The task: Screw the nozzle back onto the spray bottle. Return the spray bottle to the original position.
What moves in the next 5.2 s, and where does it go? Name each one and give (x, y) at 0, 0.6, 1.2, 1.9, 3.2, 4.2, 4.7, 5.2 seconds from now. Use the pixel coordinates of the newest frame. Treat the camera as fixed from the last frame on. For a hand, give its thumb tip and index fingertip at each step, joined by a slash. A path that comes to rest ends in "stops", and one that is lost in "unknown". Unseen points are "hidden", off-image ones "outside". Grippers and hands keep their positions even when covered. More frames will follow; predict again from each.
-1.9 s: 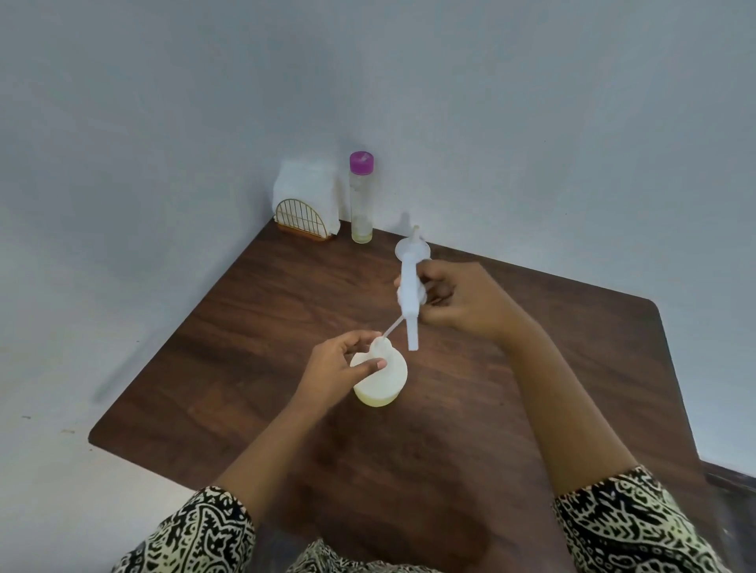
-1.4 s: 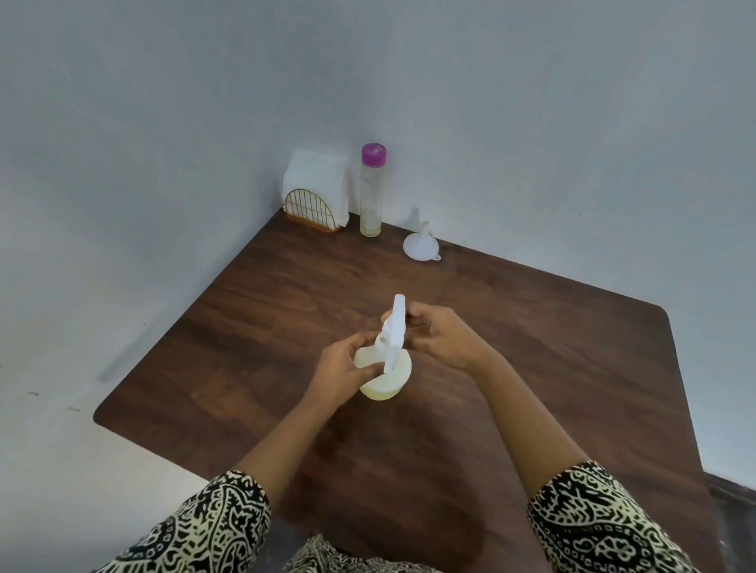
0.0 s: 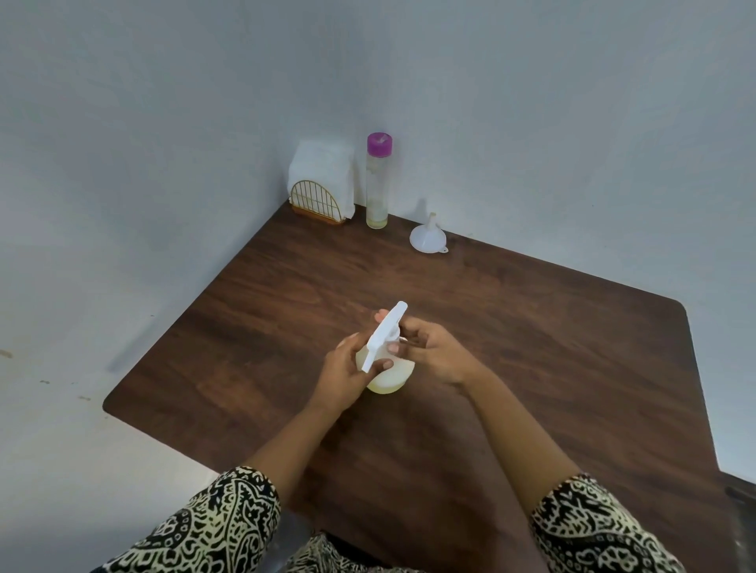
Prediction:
white trigger spray nozzle: (385, 334) (384, 332) (382, 330) (384, 330) (431, 393) (516, 441) (537, 461) (524, 470)
translucent spray bottle with yellow liquid: (387, 370) (384, 371) (386, 371) (384, 371) (412, 431) (551, 543) (565, 567) (557, 572)
left hand: (393, 360)/(384, 335) (389, 358)/(385, 333) (391, 360)/(382, 337) (393, 378)/(384, 346) (439, 480)/(414, 392) (380, 454)/(341, 413) stops
right hand: (385, 349)/(376, 324) (378, 358)/(376, 317) (376, 346)/(377, 324) (373, 346)/(386, 329) (410, 409)/(431, 406) (503, 464)/(505, 474) (511, 484)/(501, 464) (510, 493)/(506, 492)

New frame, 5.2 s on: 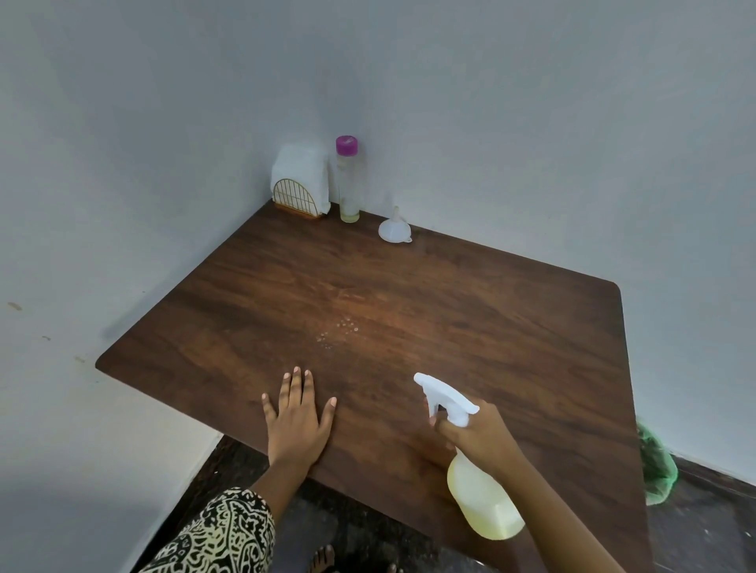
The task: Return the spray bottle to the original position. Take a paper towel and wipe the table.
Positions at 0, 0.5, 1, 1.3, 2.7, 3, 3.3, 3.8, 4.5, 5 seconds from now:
white trigger spray nozzle: (448, 398) (479, 387) (485, 328) (479, 264) (454, 184) stops
translucent spray bottle with yellow liquid: (483, 496) (460, 426) (467, 370) (463, 309) (447, 227) stops
left hand: (331, 398)/(304, 371) (367, 410)/(342, 373) (433, 352)/(426, 319) (430, 305)/(411, 273) (423, 281)/(400, 255) (314, 233)/(299, 211) (291, 201)/(282, 172) (294, 206)/(287, 170) (267, 165)/(267, 152) (262, 163)/(258, 150)
right hand: (437, 419)/(434, 418) (453, 411)/(453, 386) (475, 359)/(486, 344) (468, 293)/(487, 274) (447, 221)/(477, 203) (384, 185)/(384, 180) (316, 173)/(314, 169) (306, 155)/(315, 152) (302, 177)/(300, 166) (299, 194)/(296, 173)

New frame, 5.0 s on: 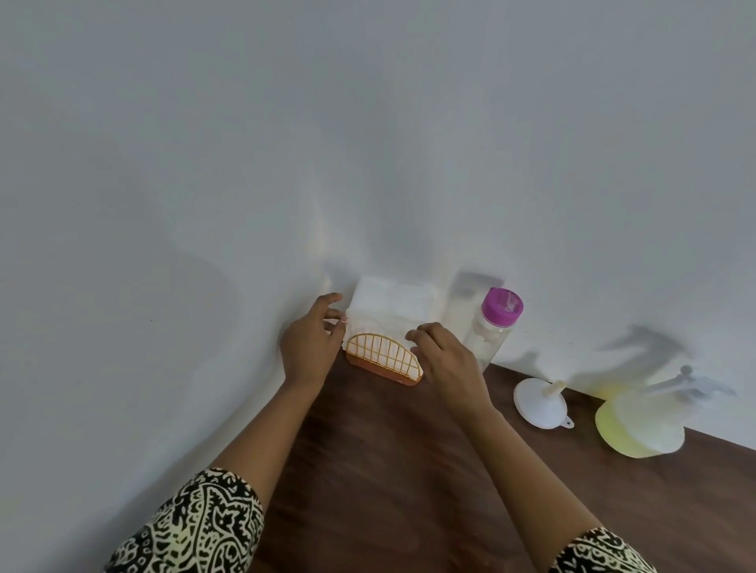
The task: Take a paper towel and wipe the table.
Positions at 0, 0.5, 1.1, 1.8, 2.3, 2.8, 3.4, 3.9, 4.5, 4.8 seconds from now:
white paper towel: (383, 324) (390, 317) (486, 399) outside outside outside outside outside outside outside
left hand: (345, 317)/(336, 293) (351, 309)/(375, 298) (475, 406)/(477, 383) outside outside outside outside outside outside/(362, 552) outside/(366, 533)
right hand: (410, 373)/(409, 342) (416, 339)/(408, 326) (561, 390)/(562, 372) outside outside outside outside outside outside outside

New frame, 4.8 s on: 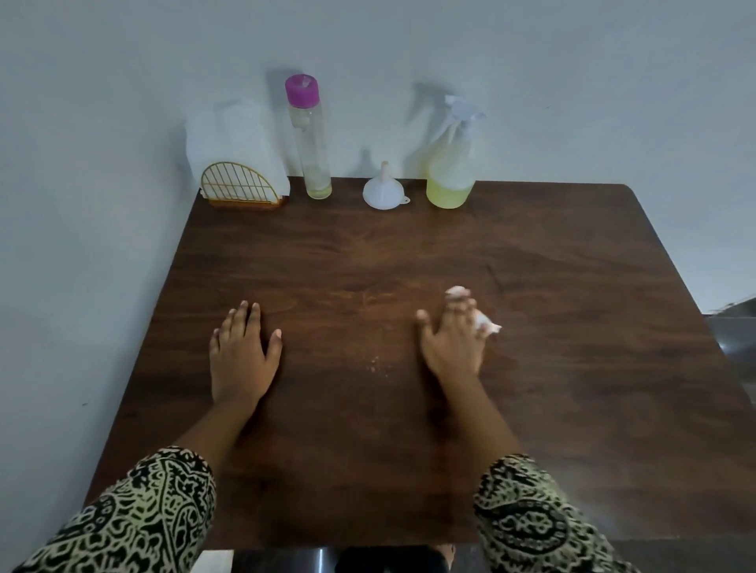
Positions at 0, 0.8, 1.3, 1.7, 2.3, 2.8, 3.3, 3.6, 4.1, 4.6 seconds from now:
white paper towel: (471, 311) (371, 295) (347, 327) (298, 371) (305, 408) (301, 438) (367, 421) (411, 436) (561, 459) (578, 395)
left hand: (273, 333)/(251, 309) (247, 332)/(242, 308) (220, 338)/(215, 315) (227, 370)/(226, 339) (232, 396)/(233, 364) (224, 463)/(220, 427) (215, 466)/(214, 426) (229, 458)/(219, 425) (471, 478)/(451, 435) (479, 431)/(454, 392)
right hand: (423, 313)/(460, 294) (332, 311)/(364, 281) (313, 356)/(345, 317) (266, 416)/(296, 363) (278, 465)/(310, 416) (273, 505)/(307, 449) (323, 480)/(369, 422) (388, 501)/(411, 441) (542, 511)/(554, 456) (562, 437)/(576, 386)

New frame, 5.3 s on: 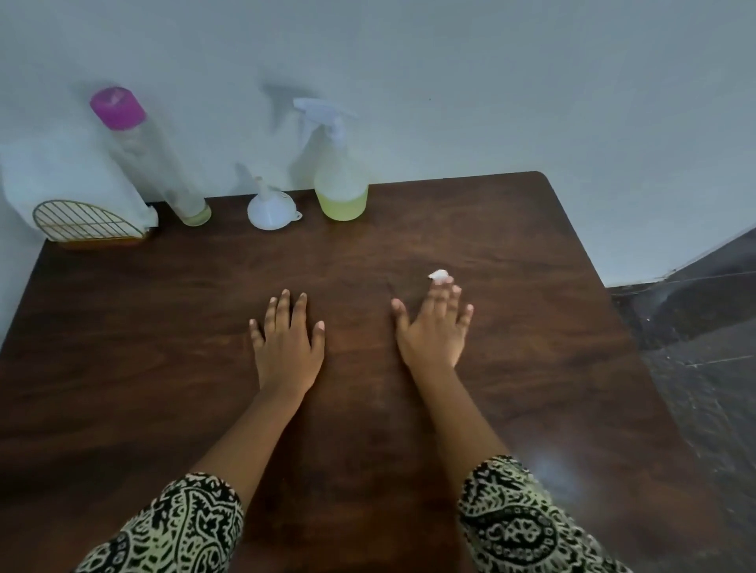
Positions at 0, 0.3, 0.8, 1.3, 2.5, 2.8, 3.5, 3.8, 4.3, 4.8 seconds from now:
white paper towel: (441, 280) (374, 268) (400, 301) (412, 315) hidden hidden hidden hidden hidden hidden
left hand: (317, 321)/(299, 295) (301, 308)/(293, 283) (302, 307)/(294, 283) (302, 307)/(293, 283) (172, 367)/(147, 346) (88, 386)/(73, 360) outside outside outside outside
right hand: (400, 301)/(444, 280) (357, 299)/(374, 265) (401, 299)/(383, 270) (417, 354)/(405, 333) (269, 322)/(310, 285) (313, 311)/(355, 282) (169, 334)/(225, 299) (67, 396)/(111, 340) (37, 390)/(88, 334) (71, 450)/(109, 388)

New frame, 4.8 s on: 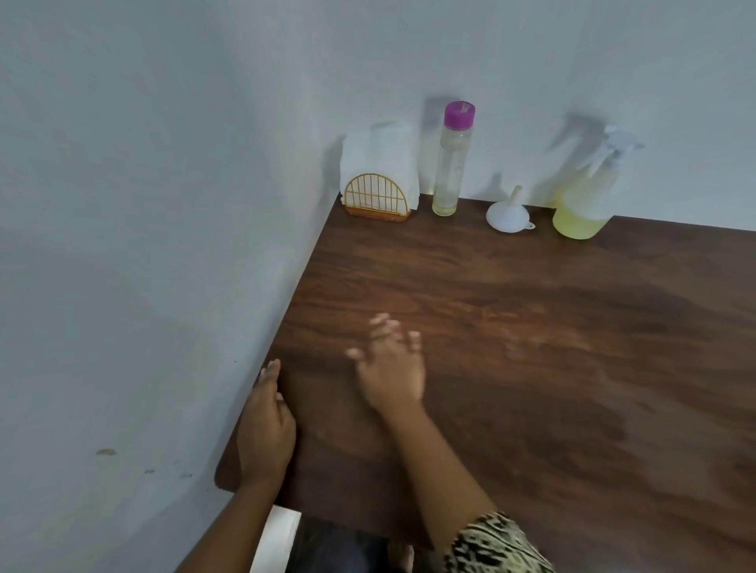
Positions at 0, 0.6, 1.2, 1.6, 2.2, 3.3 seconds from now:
left hand: (275, 395)/(274, 363) (276, 432)/(270, 402) (343, 486)/(314, 453) (389, 495)/(352, 457) (517, 416)/(489, 374) outside
right hand: (357, 352)/(384, 316) (445, 404)/(483, 375) (531, 455)/(569, 425) (549, 475)/(570, 431) (615, 397)/(590, 362) outside

